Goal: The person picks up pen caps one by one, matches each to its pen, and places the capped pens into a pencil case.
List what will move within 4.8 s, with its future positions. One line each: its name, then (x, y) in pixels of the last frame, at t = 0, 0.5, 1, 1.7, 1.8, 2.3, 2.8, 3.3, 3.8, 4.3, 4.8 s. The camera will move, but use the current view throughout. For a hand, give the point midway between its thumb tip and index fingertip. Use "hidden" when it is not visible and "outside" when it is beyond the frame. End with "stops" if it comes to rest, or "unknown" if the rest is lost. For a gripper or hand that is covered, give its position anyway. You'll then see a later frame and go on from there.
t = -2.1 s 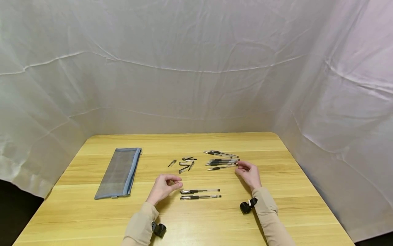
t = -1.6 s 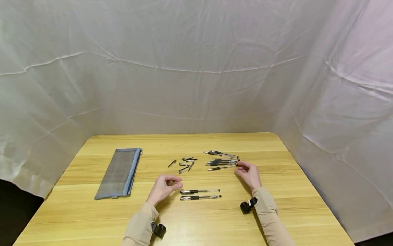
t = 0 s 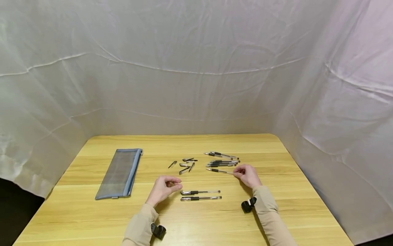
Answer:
clear pen with black grip: (221, 172) (220, 169) (219, 170) (218, 171) (218, 171) (218, 171) (217, 171) (217, 172) (217, 171) (215, 171) (213, 172)
left hand: (183, 185) (182, 184) (178, 177) (183, 170) (183, 170) (185, 169) (186, 171) (185, 174) (183, 173) (185, 175) (187, 176)
right hand: (235, 173) (233, 170) (232, 170) (230, 171) (231, 170) (230, 171) (230, 171) stops

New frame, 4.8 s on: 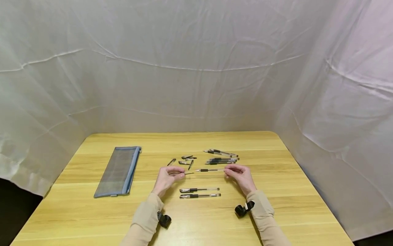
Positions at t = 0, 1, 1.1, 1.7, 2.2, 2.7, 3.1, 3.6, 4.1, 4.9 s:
clear pen with black grip: (212, 170) (208, 172) (208, 172) (205, 174) (205, 175) (204, 175) (202, 176) (201, 180) (201, 183) (201, 184)
clear pen cap with black clip: (187, 174) (189, 174) (189, 174) (190, 176) (191, 177) (189, 176) (188, 177) (187, 181) (186, 184) (186, 185)
left hand: (186, 174) (188, 174) (188, 174) (189, 175) (190, 175) (189, 175) (187, 177) (187, 182) (186, 184) (186, 185)
right hand: (226, 169) (223, 171) (223, 171) (221, 173) (221, 175) (219, 174) (218, 176) (218, 179) (217, 183) (217, 184)

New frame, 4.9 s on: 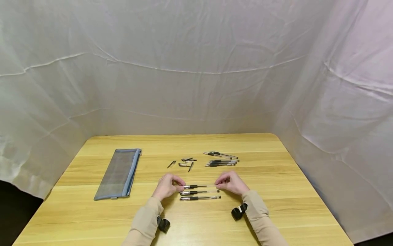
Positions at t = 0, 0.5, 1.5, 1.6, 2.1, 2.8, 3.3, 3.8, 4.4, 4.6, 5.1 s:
left hand: (186, 187) (185, 187) (184, 180) stops
right hand: (217, 186) (217, 186) (232, 166) (233, 165) (234, 165) (234, 166) (233, 169) (232, 171) (232, 169) (233, 167) (231, 166)

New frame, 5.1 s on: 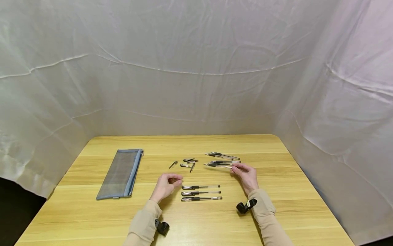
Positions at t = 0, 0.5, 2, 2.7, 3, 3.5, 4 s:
clear pen cap with black clip: (192, 167) (192, 167) (192, 167) (179, 168) (174, 170) (176, 173) (181, 171)
left hand: (183, 181) (185, 173) (192, 168) (181, 171) (178, 170) (178, 172) (182, 171)

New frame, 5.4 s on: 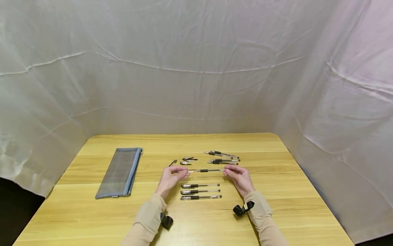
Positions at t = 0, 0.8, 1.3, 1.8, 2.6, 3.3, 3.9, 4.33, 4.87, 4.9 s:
clear pen with black grip: (211, 170) (209, 171) (209, 171) (209, 171) (207, 172) (205, 172) stops
right hand: (227, 169) (226, 169) (225, 169) (225, 169) (224, 170) (221, 171) (219, 172) stops

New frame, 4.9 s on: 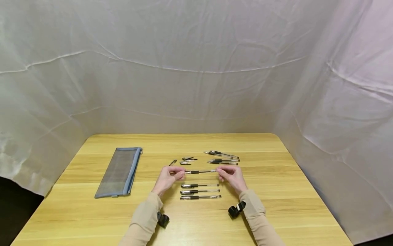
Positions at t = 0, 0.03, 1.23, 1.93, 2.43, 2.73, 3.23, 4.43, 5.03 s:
clear pen cap with black clip: (187, 172) (187, 172) (187, 180) stops
left hand: (186, 172) (186, 173) (186, 180) (186, 178) (184, 176) stops
right hand: (218, 170) (218, 170) (217, 179) (223, 170) (233, 162) (235, 161) (233, 163) (234, 165) (233, 166)

